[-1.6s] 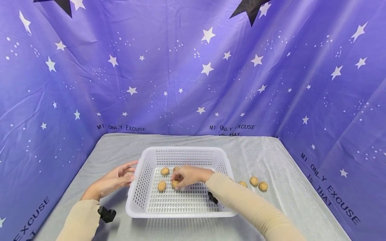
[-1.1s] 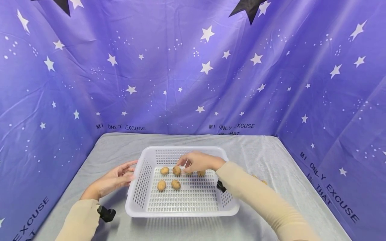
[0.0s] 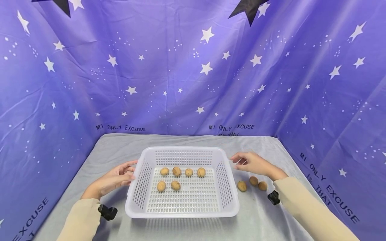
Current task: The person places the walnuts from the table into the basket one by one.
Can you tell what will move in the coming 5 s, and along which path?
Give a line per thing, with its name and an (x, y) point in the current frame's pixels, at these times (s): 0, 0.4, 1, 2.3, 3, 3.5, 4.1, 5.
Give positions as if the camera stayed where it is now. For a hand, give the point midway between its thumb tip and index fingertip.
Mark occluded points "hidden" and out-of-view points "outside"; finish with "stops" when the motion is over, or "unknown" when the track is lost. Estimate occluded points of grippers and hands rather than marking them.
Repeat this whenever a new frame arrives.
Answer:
light brown walnut: (242, 186) (242, 186) (243, 182) (194, 172) (188, 184) stops
right hand: (236, 165) (242, 183) (244, 184) (194, 174) (189, 186) (189, 180) (215, 159) (253, 180)

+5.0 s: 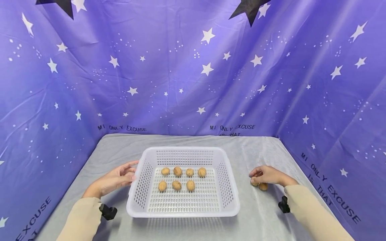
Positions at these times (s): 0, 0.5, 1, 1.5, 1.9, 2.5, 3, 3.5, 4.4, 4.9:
light brown walnut: (255, 181) (250, 170) (229, 160) (204, 173) (201, 182) (201, 185) stops
light brown walnut: (264, 187) (264, 187) (264, 187) (264, 187) (264, 187) (264, 187) (264, 187) (264, 187) (264, 185) (256, 173)
right hand: (254, 180) (251, 169) (228, 161) (204, 175) (201, 185) (202, 187) (209, 172) (237, 167) (265, 187) (256, 175)

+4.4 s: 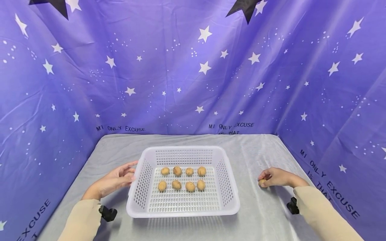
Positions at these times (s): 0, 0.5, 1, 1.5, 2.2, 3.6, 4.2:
light brown walnut: (263, 183) (255, 171) (228, 162) (194, 176) (175, 198) stops
right hand: (265, 185) (256, 173) (229, 164) (194, 179) (176, 202) (200, 174) (230, 167)

